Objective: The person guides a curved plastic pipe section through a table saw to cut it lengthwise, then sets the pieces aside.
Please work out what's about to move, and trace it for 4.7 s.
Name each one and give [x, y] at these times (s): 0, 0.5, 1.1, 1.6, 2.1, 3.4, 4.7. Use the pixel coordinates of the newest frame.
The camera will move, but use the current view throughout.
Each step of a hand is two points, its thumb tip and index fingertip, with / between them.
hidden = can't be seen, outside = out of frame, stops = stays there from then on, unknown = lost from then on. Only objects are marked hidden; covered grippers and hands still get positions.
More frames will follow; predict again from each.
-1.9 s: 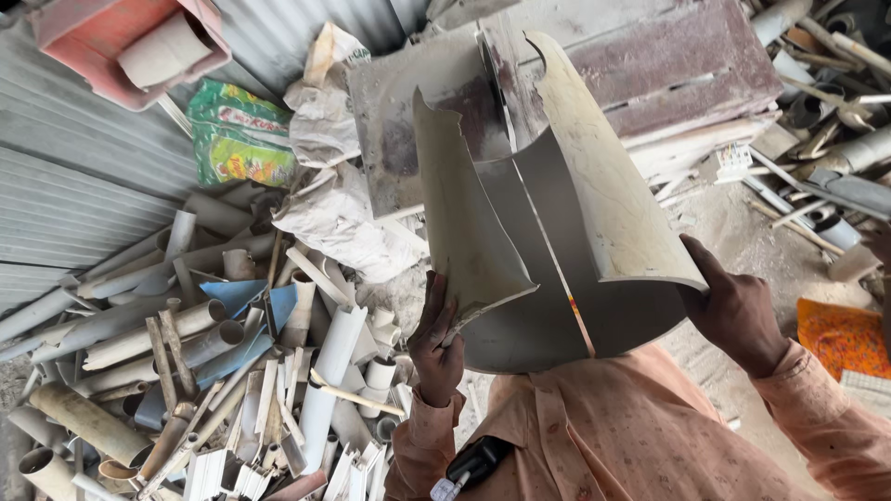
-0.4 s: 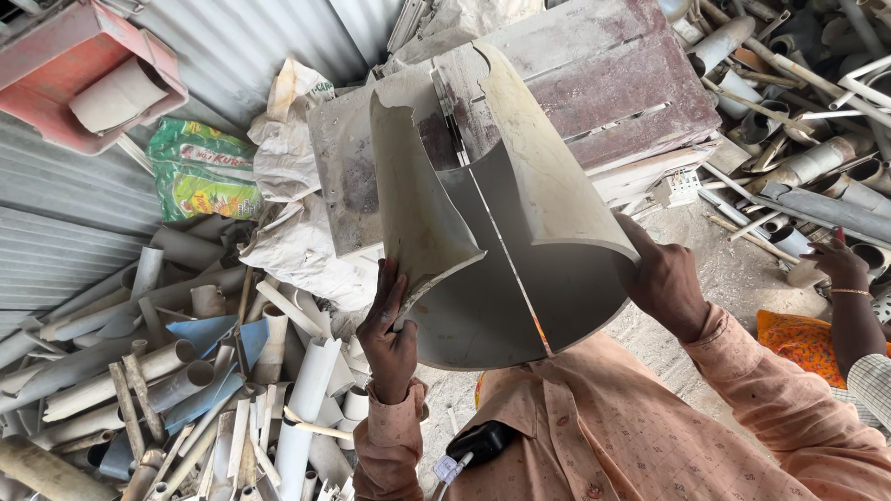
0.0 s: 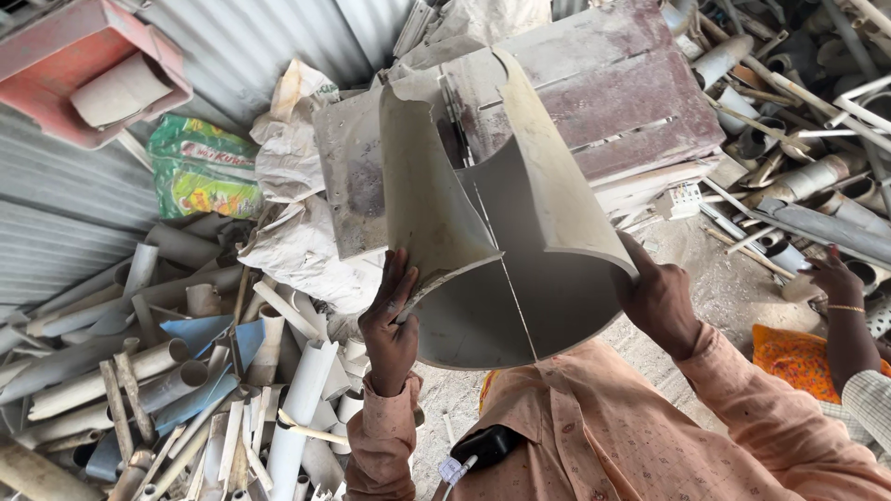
curved grey pipe half with brown stain: [443, 234] [433, 205] [427, 202] [430, 208] [426, 217] [419, 220] [418, 222]
curved grey pipe half with jagged end: [557, 212] [553, 184] [552, 178] [543, 180] [545, 191] [540, 190] [543, 196]
left hand: [404, 312]/[413, 268] [399, 297]/[406, 252] [404, 273]/[408, 243] [401, 282]/[396, 248] [393, 289]/[395, 248] stops
right hand: [614, 268]/[619, 231] [615, 262]/[620, 217] [614, 248]/[618, 207] [604, 244]/[604, 200] [604, 245]/[608, 210] [597, 247]/[601, 213] [595, 261]/[601, 225]

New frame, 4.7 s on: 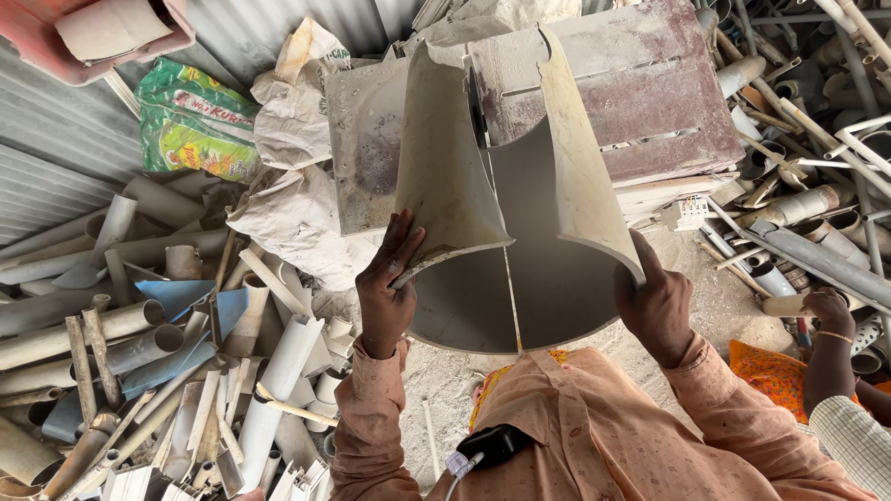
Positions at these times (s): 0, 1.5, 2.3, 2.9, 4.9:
curved grey pipe half with brown stain: [448, 206] [437, 225] [437, 232] [403, 219] [421, 211]
curved grey pipe half with jagged end: [574, 195] [569, 214] [567, 221] [649, 206] [621, 229]
left hand: [410, 268]/[420, 230] [392, 287]/[387, 254] [364, 279]/[355, 255] [321, 279]/[290, 284] [360, 254]/[339, 276]
right hand: [620, 265]/[631, 230] [620, 275]/[637, 248] [621, 287]/[632, 273] [690, 273]/[683, 271] [655, 490]/[648, 486]

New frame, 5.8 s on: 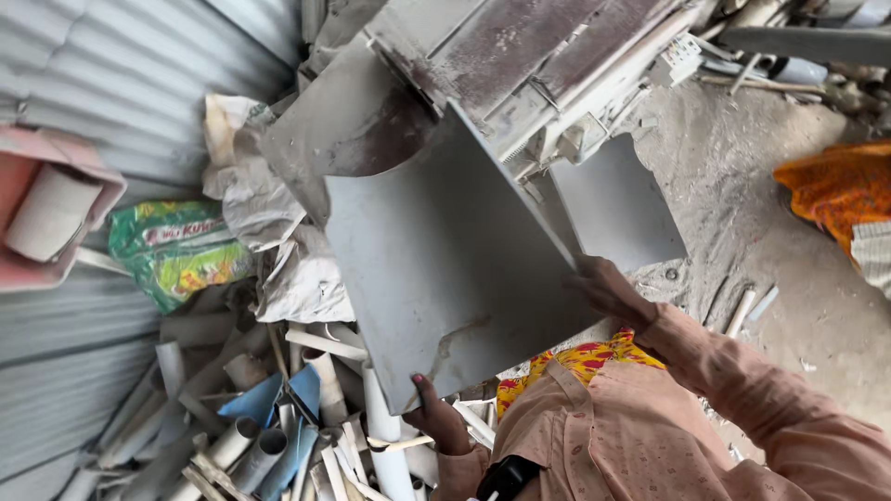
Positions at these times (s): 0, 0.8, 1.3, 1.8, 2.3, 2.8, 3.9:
curved grey pipe half with brown stain: [445, 264] [486, 242] [481, 238] [471, 234] [466, 231] [468, 229] [463, 218]
left hand: [416, 378]/[410, 374] [460, 364]/[447, 351] [449, 376]/[412, 348] [436, 359]/[405, 348] [434, 360]/[400, 351] [436, 359]/[405, 353] [431, 350]/[400, 341]
right hand: [566, 280]/[569, 280] [613, 212]/[594, 201] [609, 215]/[595, 192] [603, 210]/[589, 179] [601, 209]/[592, 178] [601, 210]/[593, 179] [597, 211]/[585, 175]

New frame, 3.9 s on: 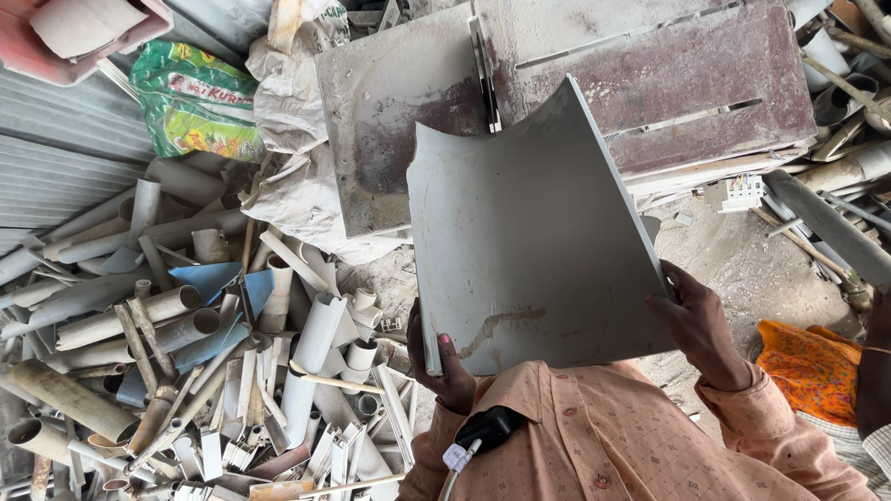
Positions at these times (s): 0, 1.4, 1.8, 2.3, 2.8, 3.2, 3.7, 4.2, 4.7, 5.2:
left hand: [442, 340]/[418, 316] [441, 336]/[420, 311] [441, 333]/[421, 308] [440, 327]/[417, 304] stops
right hand: [651, 300]/[656, 262] [650, 293]/[658, 259] [652, 291]/[658, 256] [652, 285]/[657, 252] [652, 280]/[659, 249] [652, 278]/[659, 247] [651, 277]/[657, 245] [653, 276]/[657, 244] [654, 270]/[659, 243] [656, 267]/[660, 240]

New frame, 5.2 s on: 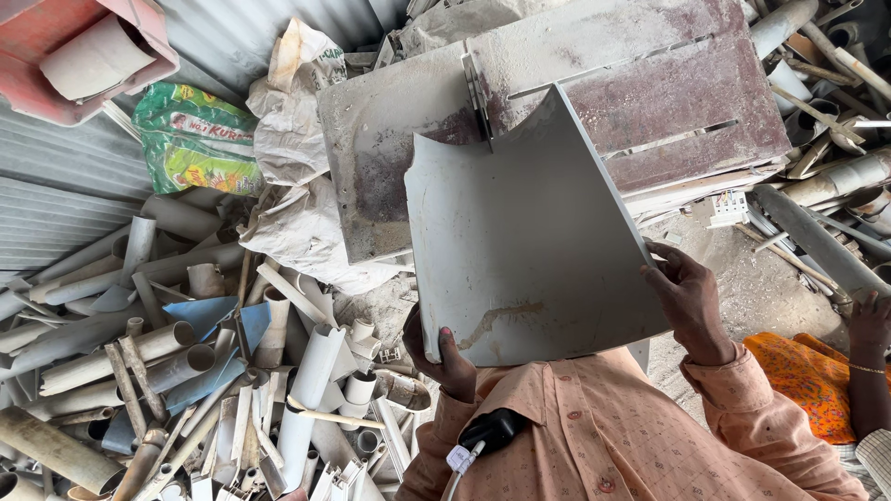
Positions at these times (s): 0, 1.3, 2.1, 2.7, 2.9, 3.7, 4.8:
curved grey pipe half with brown stain: [523, 239] [522, 234] [514, 238] [514, 241] [516, 244] [508, 232] [503, 213]
left hand: [443, 330]/[420, 312] [440, 316]/[422, 300] [442, 336]/[431, 319] [474, 379]/[455, 341] [471, 400]/[458, 331] [437, 288]/[426, 285] [436, 271]/[424, 267]
right hand: [645, 269]/[648, 244] [640, 264]/[633, 241] [613, 276]/[618, 269] [604, 283]/[613, 264] [605, 287]/[614, 268] [597, 281]/[608, 269] [590, 258]/[609, 225]

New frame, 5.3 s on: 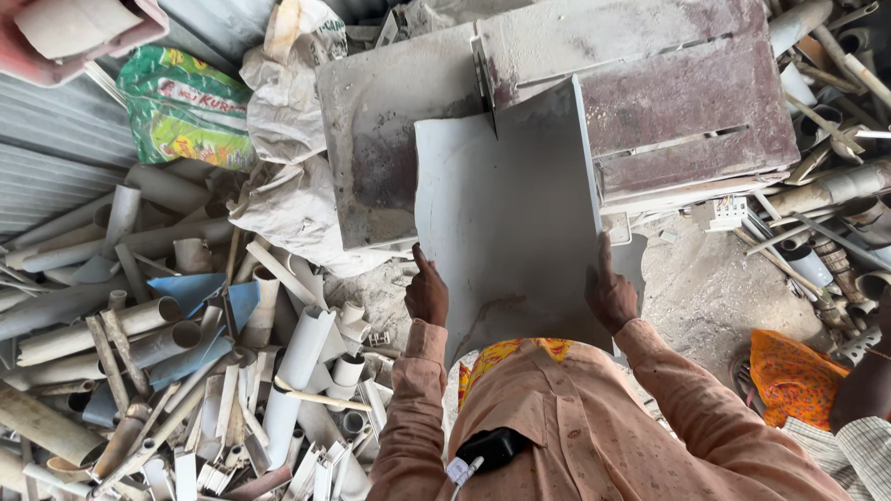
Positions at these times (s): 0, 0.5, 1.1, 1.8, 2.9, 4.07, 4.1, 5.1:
left hand: [434, 265]/[412, 246] [433, 262]/[413, 246] [433, 258]/[410, 240] [434, 257]/[411, 239] [433, 251]/[412, 237] [432, 245]/[403, 224] [432, 245]/[402, 224] [431, 239]/[409, 217]
right hand: [588, 270]/[610, 234] [588, 267]/[610, 230] [589, 262]/[611, 225] [588, 263]/[609, 225] [589, 259]/[611, 220] [590, 256]/[611, 217] stops

